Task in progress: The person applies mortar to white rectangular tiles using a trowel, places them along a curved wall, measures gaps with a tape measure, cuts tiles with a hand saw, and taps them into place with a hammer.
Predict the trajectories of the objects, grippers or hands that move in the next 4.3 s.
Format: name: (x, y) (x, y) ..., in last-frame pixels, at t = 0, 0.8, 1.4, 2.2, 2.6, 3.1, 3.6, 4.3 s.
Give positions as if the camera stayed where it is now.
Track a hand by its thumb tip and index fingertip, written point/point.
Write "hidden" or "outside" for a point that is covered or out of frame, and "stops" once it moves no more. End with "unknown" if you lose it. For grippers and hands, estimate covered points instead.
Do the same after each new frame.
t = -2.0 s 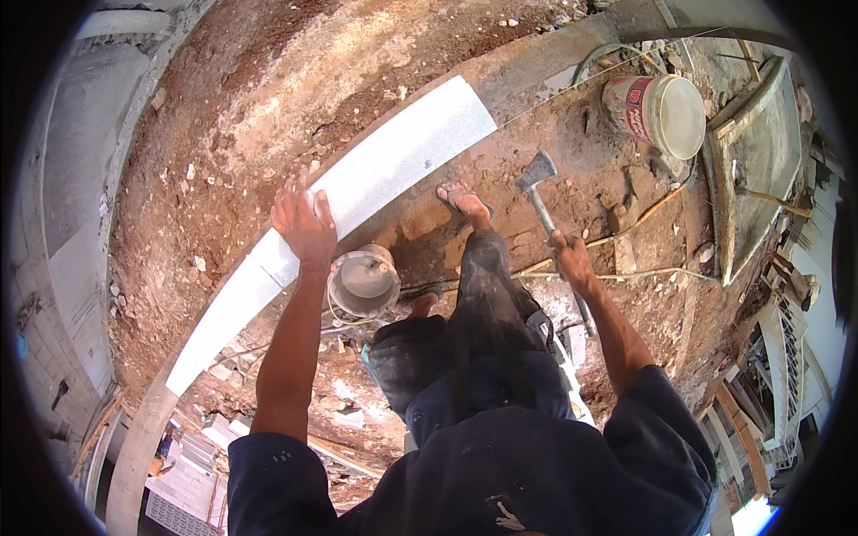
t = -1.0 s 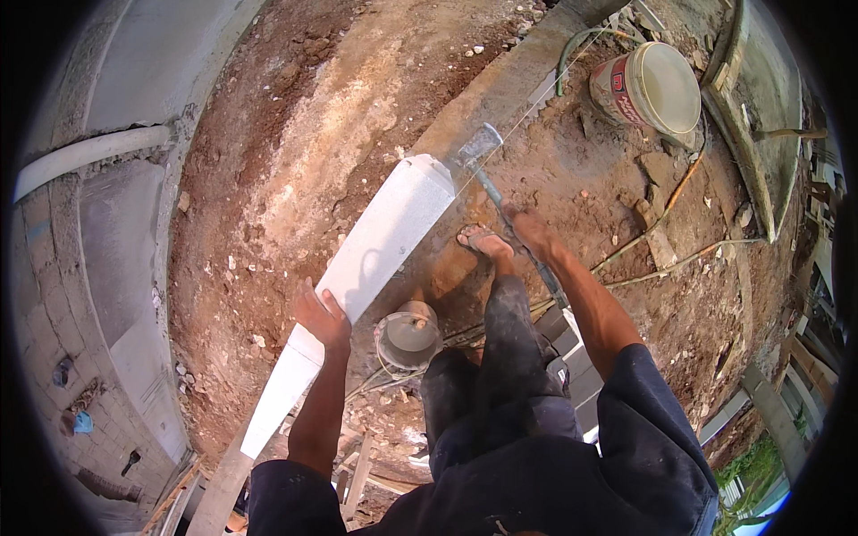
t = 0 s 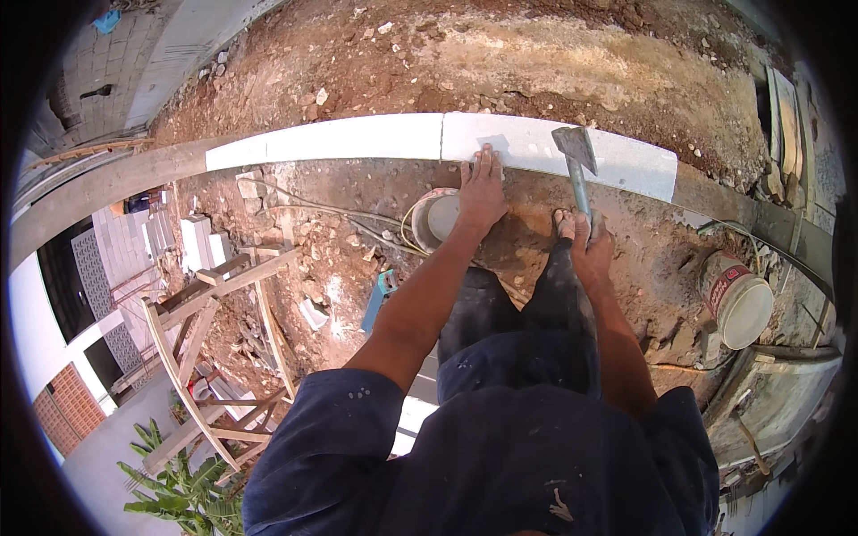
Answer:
hatchet hammer with metal handle: (579, 188) (582, 163) (551, 160) (628, 195) (624, 205) (590, 262) (602, 270) (535, 230)
mortar bucket with yellow handle: (437, 220) (437, 220) (437, 220) (437, 220) (437, 220) (437, 220) (448, 224) (426, 239)
left hand: (498, 192)/(495, 153) (484, 235)/(464, 211) (493, 171)/(485, 146) (479, 169)/(477, 144) (484, 171)/(479, 146) (479, 308)/(479, 309) (452, 248)/(442, 255) (447, 244)/(450, 248)
right hand: (577, 214)/(583, 217) (600, 191)/(609, 195) (567, 196)/(576, 208) (630, 224)/(631, 243) (604, 228)/(620, 240) (601, 282)/(629, 268) (608, 295)/(632, 282) (544, 265)/(571, 263)

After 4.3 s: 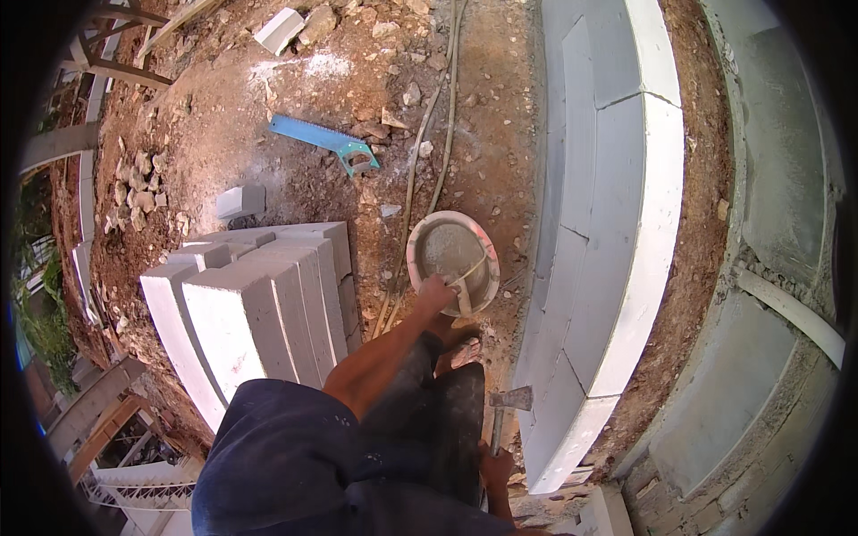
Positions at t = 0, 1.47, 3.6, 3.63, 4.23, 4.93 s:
hatchet hammer with metal handle: (499, 421) outside hidden hidden hidden hidden
mortar bucket with yellow handle: (453, 261) (390, 3) outside outside hidden outside
left hand: (451, 292)/(443, 289) (368, 39)/(367, 45) outside outside outside outside
right hand: (476, 445)/(482, 459) (635, 27)/(639, 32) unknown

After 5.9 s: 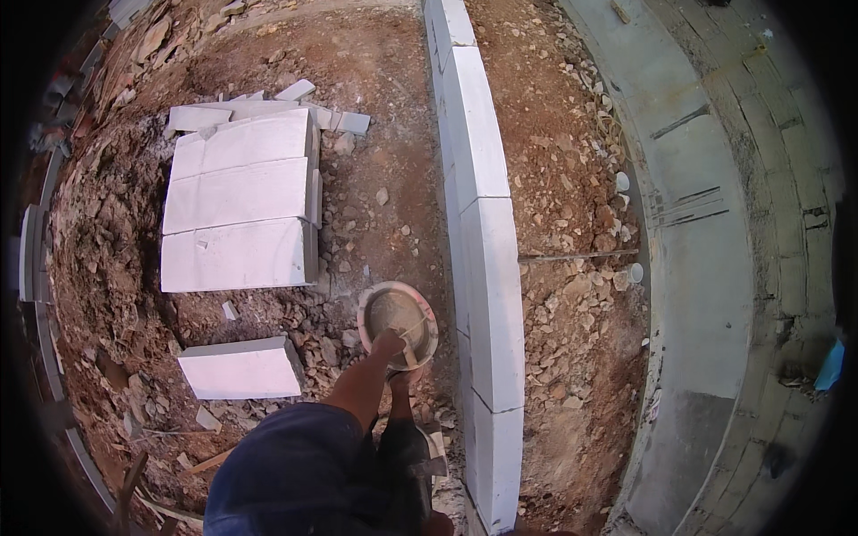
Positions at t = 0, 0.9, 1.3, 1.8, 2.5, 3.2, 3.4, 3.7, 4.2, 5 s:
hatchet hammer with metal handle: (426, 485) (404, 458) (324, 373) (265, 298) (259, 287) stops
trowel with wooden handle: (408, 351) (408, 351) (408, 351) (408, 351) (408, 351) (408, 336) (390, 329) (396, 352) (514, 221) (515, 208)
left hand: (397, 348)/(393, 343) (351, 358)/(340, 342) (356, 443)/(346, 428) (340, 454)/(339, 444) (327, 442)/(327, 435) (335, 443)/(332, 439) (332, 439)/(329, 435) (335, 439)/(330, 431) (345, 435)/(341, 426) (352, 437)/(347, 428)
right hand: (419, 512)/(426, 513) (416, 491)/(426, 488) (336, 387)/(344, 373) (285, 357)/(290, 343) (368, 369)/(375, 366) (402, 366)/(407, 363) (392, 363)/(395, 360) (403, 385)/(403, 380) (496, 264)/(509, 260) (502, 238)/(510, 247)

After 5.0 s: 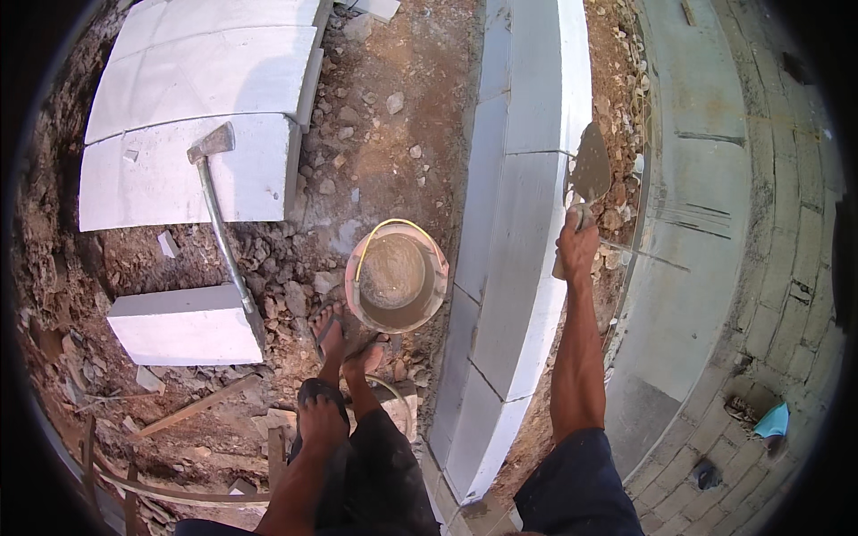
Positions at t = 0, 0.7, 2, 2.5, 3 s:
trowel with wooden handle: (589, 177) (398, 278) (597, 106) (587, 94) (419, 283)
right hand: (569, 209)/(569, 218) (395, 307)/(410, 308) (570, 132)/(569, 137) (569, 124)/(572, 130) (419, 320)/(431, 313)

